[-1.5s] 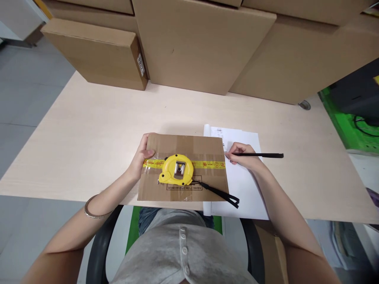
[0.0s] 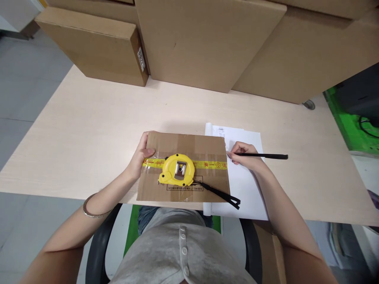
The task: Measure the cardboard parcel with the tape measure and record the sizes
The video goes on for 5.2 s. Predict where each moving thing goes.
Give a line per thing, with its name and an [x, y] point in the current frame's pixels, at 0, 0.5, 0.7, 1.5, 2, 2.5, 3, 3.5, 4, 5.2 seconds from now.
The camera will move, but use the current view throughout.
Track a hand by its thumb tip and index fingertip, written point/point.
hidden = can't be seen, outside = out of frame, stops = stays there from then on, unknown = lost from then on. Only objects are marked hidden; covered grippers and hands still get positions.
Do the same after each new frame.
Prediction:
small cardboard parcel with yellow tape: [184, 167] [184, 168] [184, 167] [185, 166] [186, 167] [184, 167] [182, 175] [184, 171] [185, 168] [189, 177]
yellow tape measure: [178, 170] [178, 170] [178, 170] [178, 170] [178, 170] [177, 175] [157, 157] [236, 161] [250, 164] [244, 152]
black pen: [259, 155] [260, 155] [260, 155] [261, 149] [233, 143] [227, 144] stops
left hand: [155, 151]/[157, 137] [155, 150]/[157, 137] [155, 150]/[157, 137] [155, 150]/[157, 137] [156, 151]/[161, 129] [156, 150]/[165, 135] [146, 149]/[161, 143] [148, 161]/[160, 144] [148, 160]/[159, 143] unknown
right hand: [225, 155]/[235, 156] [225, 155]/[235, 157] [225, 155]/[235, 157] [225, 152]/[237, 155] [223, 148]/[241, 157] [166, 194]/[171, 160] [152, 166]/[146, 148] [225, 171]/[228, 156] [240, 172]/[241, 160] [238, 148]/[235, 144]

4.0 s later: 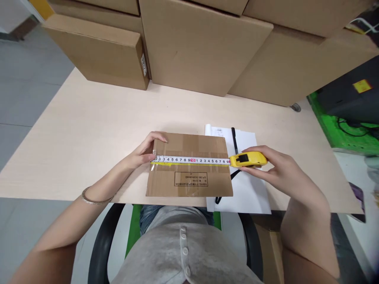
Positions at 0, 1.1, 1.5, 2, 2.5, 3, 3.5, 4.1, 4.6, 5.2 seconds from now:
small cardboard parcel with yellow tape: [190, 166] [194, 174] [208, 146] [201, 164] [197, 155] [200, 153] [199, 153] [199, 177] [199, 175] [201, 174]
yellow tape measure: [249, 159] [243, 149] [333, 163] [174, 140] [223, 148] [271, 148] [274, 151] [212, 120] [191, 120] [224, 123]
right hand: [241, 167]/[241, 156] [238, 145]/[235, 142] [311, 161]/[319, 142] [166, 154]/[153, 133] [214, 163]/[208, 134] [259, 158]/[259, 140] [260, 162]/[260, 144] [200, 133]/[202, 108] [182, 134]/[180, 110] [215, 139]/[212, 116]

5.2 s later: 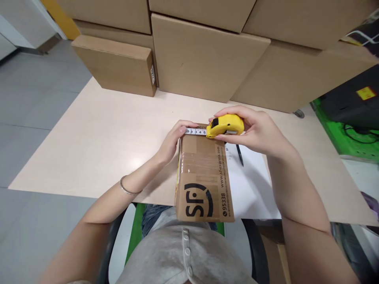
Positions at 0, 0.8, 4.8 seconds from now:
small cardboard parcel with yellow tape: [204, 174] [201, 172] [193, 172]
yellow tape measure: [226, 126] [245, 131] [196, 164]
black pen: [239, 153] [239, 153] [256, 152]
left hand: [186, 126]/[196, 128] [187, 137]/[193, 127] [199, 142]/[205, 148]
right hand: [218, 140]/[215, 120] [235, 143]/[234, 124] [224, 154]/[236, 159]

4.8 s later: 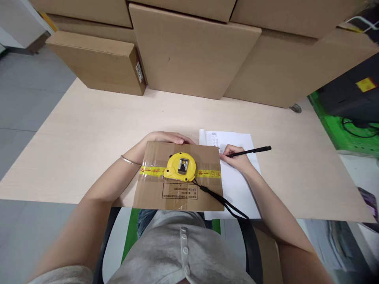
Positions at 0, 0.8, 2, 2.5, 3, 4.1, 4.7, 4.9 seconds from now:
yellow tape measure: [181, 167] [181, 167] [181, 167] [181, 167] [181, 167] [163, 173] [182, 170] [208, 172]
black pen: [248, 151] [243, 156] [245, 155] [245, 154] [224, 146] [211, 149] stops
left hand: [185, 144]/[194, 149] [193, 144]/[199, 147] [193, 143]/[199, 146] [191, 144]/[198, 146] [192, 141]/[199, 145] [138, 154]/[158, 146] [146, 167]/[158, 151] [147, 166]/[159, 151]
right hand: [215, 154]/[228, 159] [215, 162]/[225, 164] [214, 162]/[227, 166] [215, 161]/[230, 164] [220, 155]/[231, 164] [164, 187]/[151, 159] [181, 180]/[175, 159] [205, 185]/[200, 164]

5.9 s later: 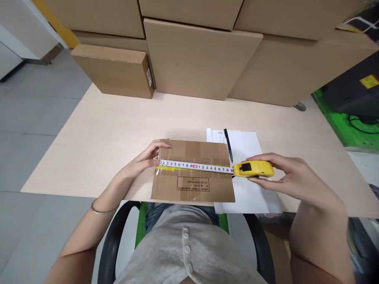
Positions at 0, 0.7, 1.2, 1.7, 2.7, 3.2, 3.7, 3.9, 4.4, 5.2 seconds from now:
small cardboard parcel with yellow tape: [193, 171] [193, 170] [192, 170] [199, 152] [201, 152] [201, 152] [201, 152] [200, 153] [197, 170] [202, 166]
yellow tape measure: [254, 169] [209, 152] [251, 152] [275, 155] [242, 140] [269, 148] [238, 143] [211, 139] [216, 125] [225, 128]
left hand: [159, 160]/[168, 147] [159, 170]/[163, 136] unknown
right hand: [250, 176]/[246, 163] [204, 165]/[207, 145] [248, 150]/[239, 146] [267, 154]/[265, 147] [236, 152]/[231, 132] [264, 159]/[262, 139] [240, 158]/[235, 139] [209, 154]/[204, 134] [208, 133]/[209, 114] [219, 141]/[217, 118]

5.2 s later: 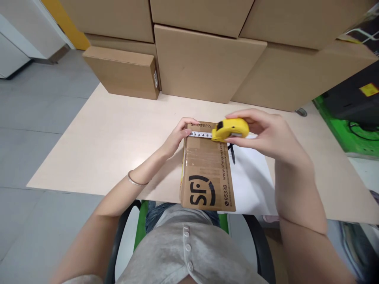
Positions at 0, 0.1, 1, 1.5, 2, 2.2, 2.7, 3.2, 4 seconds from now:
small cardboard parcel with yellow tape: [207, 166] [209, 167] [206, 168] [175, 154] [188, 164] [194, 168] stops
yellow tape measure: [231, 130] [248, 133] [220, 129] [237, 127] [191, 167] [194, 163] stops
black pen: [233, 153] [233, 153] [233, 153] [233, 153] [233, 153] [233, 153] [232, 144] [258, 163] [257, 162]
left hand: [192, 130]/[197, 125] [193, 131]/[197, 126] [192, 149]/[197, 126] [170, 139]/[178, 123] unknown
right hand: [226, 142]/[224, 120] [239, 144]/[240, 122] [217, 144]/[216, 119] [230, 144]/[240, 106] [187, 173]/[184, 156] [194, 160]/[195, 151] [228, 152]/[236, 160] [230, 152]/[236, 154] [225, 158]/[237, 163]

